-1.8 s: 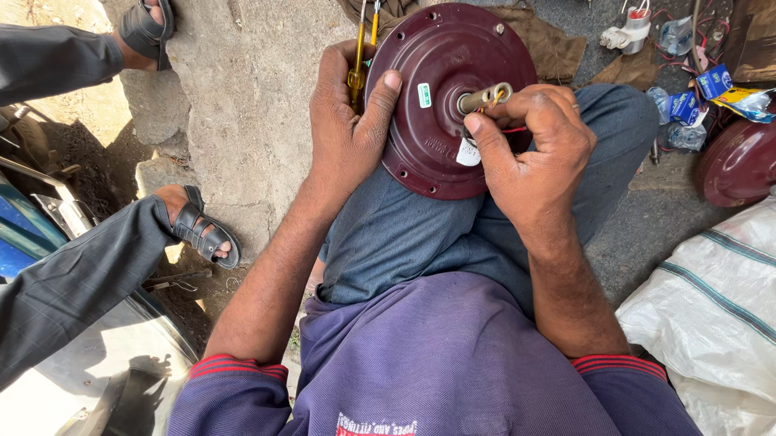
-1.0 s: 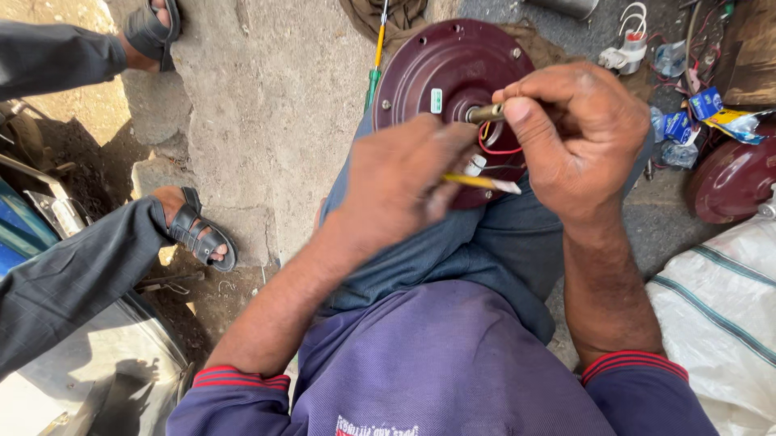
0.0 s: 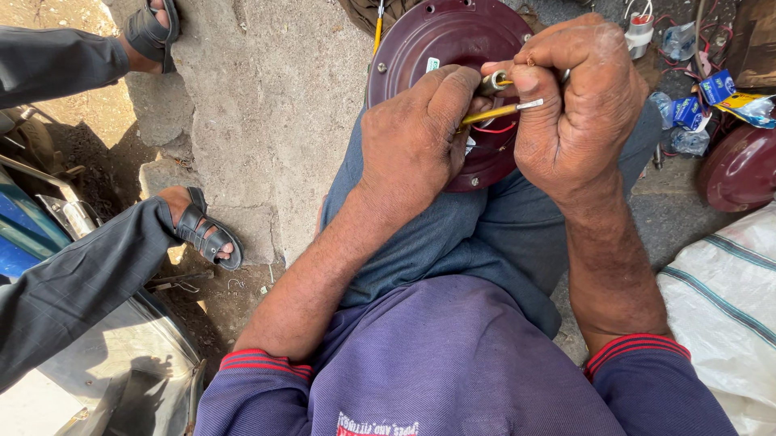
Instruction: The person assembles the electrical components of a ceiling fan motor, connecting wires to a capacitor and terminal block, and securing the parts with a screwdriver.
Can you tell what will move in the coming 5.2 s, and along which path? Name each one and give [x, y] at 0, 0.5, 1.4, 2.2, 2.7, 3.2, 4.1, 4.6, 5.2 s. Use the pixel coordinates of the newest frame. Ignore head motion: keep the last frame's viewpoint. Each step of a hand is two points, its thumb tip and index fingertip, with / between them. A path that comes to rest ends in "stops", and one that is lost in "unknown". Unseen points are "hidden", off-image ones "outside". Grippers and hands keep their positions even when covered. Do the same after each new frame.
maroon ceiling fan motor: [451, 92] [454, 89] [509, 147] [524, 149] [521, 148] [525, 142] [530, 140] [534, 145] [526, 145]
yellow tester screwdriver: [487, 115] [483, 111] [517, 170] [532, 109] [541, 145] [551, 158] [568, 158] [558, 170] [549, 151]
left hand: [471, 117]/[476, 77] [468, 104]/[479, 68] [506, 171]/[537, 134] [546, 135]/[555, 118] [534, 160]/[540, 144] [525, 168]/[533, 136] [537, 149]/[544, 130] [540, 166]/[553, 141] [518, 159]/[526, 143]
right hand: [524, 57]/[537, 59] [531, 49]/[543, 49] [559, 121]/[554, 106] [548, 157]/[565, 126] [547, 160]/[575, 113] [586, 140]/[592, 132] [588, 130]/[596, 132] [599, 134]/[597, 134] [581, 145]/[574, 136]

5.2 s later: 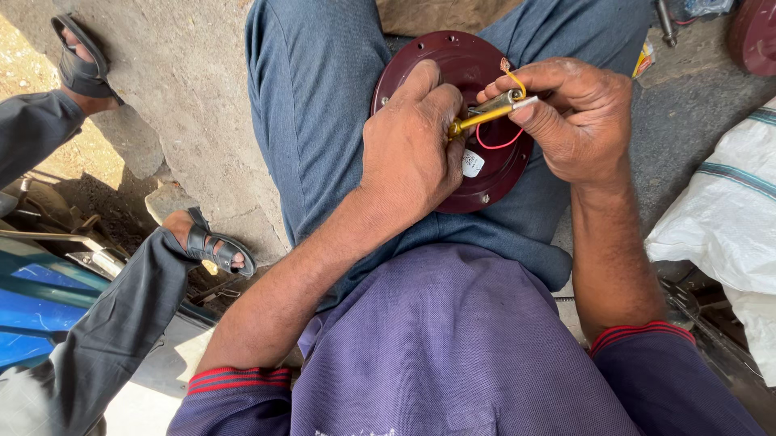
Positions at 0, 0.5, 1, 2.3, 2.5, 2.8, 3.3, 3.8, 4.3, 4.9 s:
yellow tester screwdriver: [485, 117] [479, 118] [502, 128] [488, 119] [495, 123] [482, 119] [510, 124] [485, 112] [493, 95] [493, 160]
left hand: [454, 135]/[453, 118] [483, 134]/[470, 114] [479, 126]/[476, 108] [493, 130]/[466, 114] [483, 131]/[468, 108] [471, 136]/[469, 116] [491, 110]/[482, 95] [475, 122]/[474, 98] [483, 120]/[469, 96] [479, 168]/[487, 147]
right hand: [515, 105]/[510, 91] [514, 104]/[512, 93] [516, 108]/[525, 86] [518, 92]/[535, 87] [510, 97]/[528, 80] [516, 92]/[526, 92] [523, 73]/[546, 70] [523, 65]/[549, 63] [509, 105]/[542, 52] [548, 101]/[553, 64]

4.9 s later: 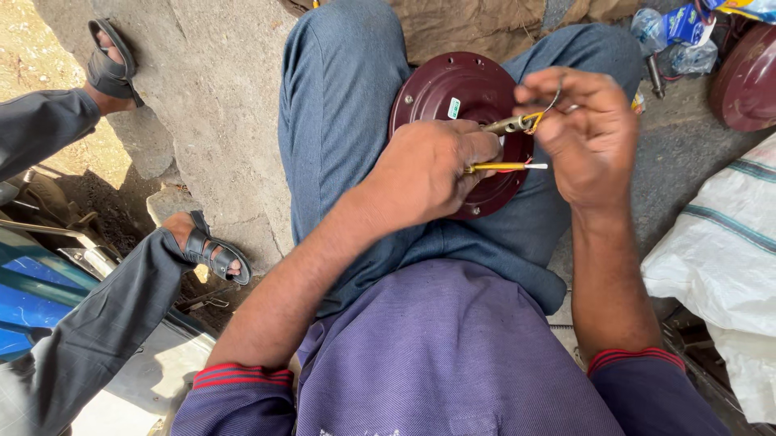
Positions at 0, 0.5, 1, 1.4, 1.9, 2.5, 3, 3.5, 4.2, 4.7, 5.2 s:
maroon ceiling fan motor: [462, 134] [458, 127] [452, 121] [451, 122] [449, 121] [450, 119] [452, 119] [457, 119] [452, 120] stops
yellow tester screwdriver: [497, 167] [474, 129] [479, 122] [488, 121] [489, 128] [510, 118] [506, 129] [508, 131] [479, 130] [494, 101] [501, 102]
left hand: [483, 174]/[493, 155] [478, 148]/[466, 129] [456, 139]/[460, 111] [464, 135]/[466, 112] [466, 132]/[461, 113] [482, 125]/[478, 108] [487, 117]/[475, 108] [480, 118]/[476, 108] [454, 144]/[457, 117] [475, 122]/[465, 96] [482, 115]/[480, 108]
right hand: [550, 117]/[556, 85] [513, 115]/[511, 97] [534, 94]/[535, 89] [547, 93]/[548, 91] [546, 94]/[547, 89] [520, 99]/[526, 90] [523, 96]/[527, 89] [527, 97]/[532, 89] [525, 95]/[534, 91] [548, 103]/[568, 84] [532, 91]/[548, 85]

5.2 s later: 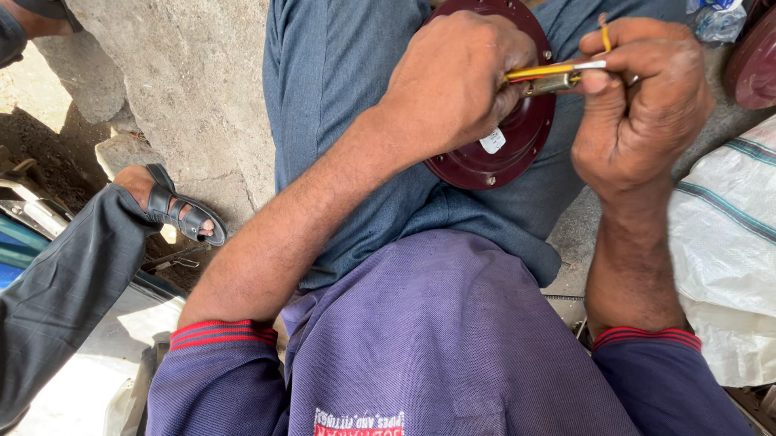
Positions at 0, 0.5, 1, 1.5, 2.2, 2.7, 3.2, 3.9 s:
maroon ceiling fan motor: [485, 91] [487, 90] [483, 90] [476, 91] [470, 95] [472, 90] [469, 87] [481, 92]
yellow tester screwdriver: [543, 71] [562, 71] [528, 101] [515, 99] [523, 89] [537, 83] [538, 89] [532, 104]
left hand: [518, 84]/[518, 76] [529, 88]/[521, 68] [517, 119]/[513, 95] [505, 120]/[499, 103] [490, 107]/[488, 85] [499, 96]/[497, 71] [510, 78]/[504, 68] [509, 85]/[509, 74]
right hand: [590, 61]/[609, 56] [611, 54]/[628, 50] [622, 39]/[632, 37] [557, 113]/[558, 120] [619, 81]/[625, 80] [565, 85]/[562, 62] [558, 84]/[558, 63] [563, 92]/[557, 68]

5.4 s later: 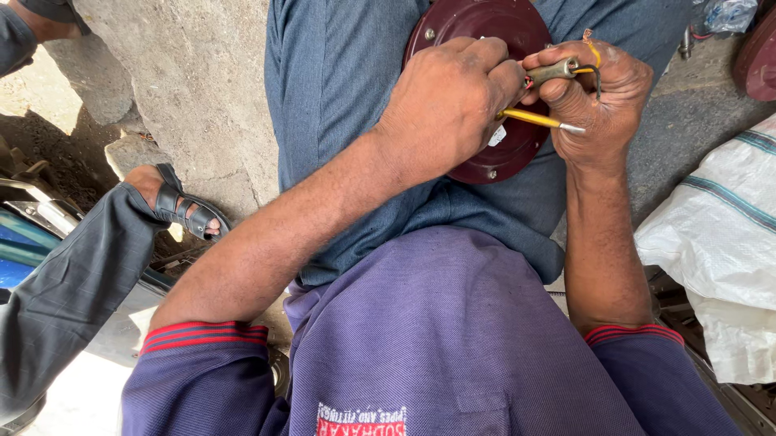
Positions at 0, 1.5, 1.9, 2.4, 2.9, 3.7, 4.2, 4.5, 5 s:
maroon ceiling fan motor: [483, 87] [483, 84] [481, 97] [458, 141] [458, 141] [499, 110] [509, 101] [497, 102] [490, 96]
yellow tester screwdriver: [531, 117] [537, 85] [573, 58] outside [389, 27] outside stops
capacitor with white terminal block: hidden hidden hidden hidden outside [723, 126] [685, 101] [717, 134] [704, 126]
left hand: [515, 92]/[502, 82] [522, 86]/[510, 63] [530, 74]/[544, 16] outside outside [614, 130]/[665, 75] [642, 96]/[700, 53] [629, 99]/[636, 83] [621, 102]/[641, 88]
right hand: [549, 89]/[548, 58] [542, 93]/[544, 60] [538, 92]/[533, 68] [544, 124]/[576, 11] outside [743, 165]/[735, 95] [722, 133]/[678, 87] [752, 135]/[688, 109] [752, 112]/[682, 97]

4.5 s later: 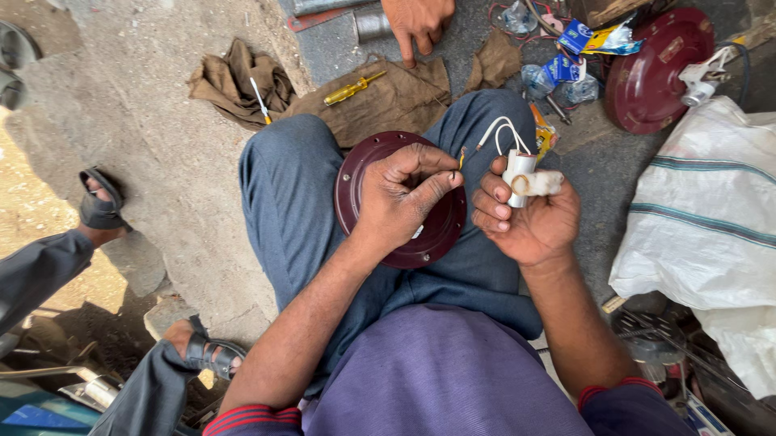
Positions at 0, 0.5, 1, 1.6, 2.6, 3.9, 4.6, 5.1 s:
capacitor with white terminal block: [527, 179] [518, 177] [504, 155] [507, 152] [484, 159] [486, 149] [470, 153] [470, 151]
left hand: [455, 178]/[454, 169] [444, 182]/[453, 171] [464, 171]/[464, 152] [467, 177]/[463, 148] [445, 170]/[446, 160] [447, 169]/[445, 160] [455, 159]/[459, 151] [447, 158]/[443, 132]
right hand: [550, 173]/[499, 171] [542, 160]/[493, 166] [531, 144]/[482, 145] [529, 145]/[482, 138] [511, 148]/[466, 150] [512, 141]/[477, 145] [485, 158]/[477, 136] [489, 151]/[471, 130]

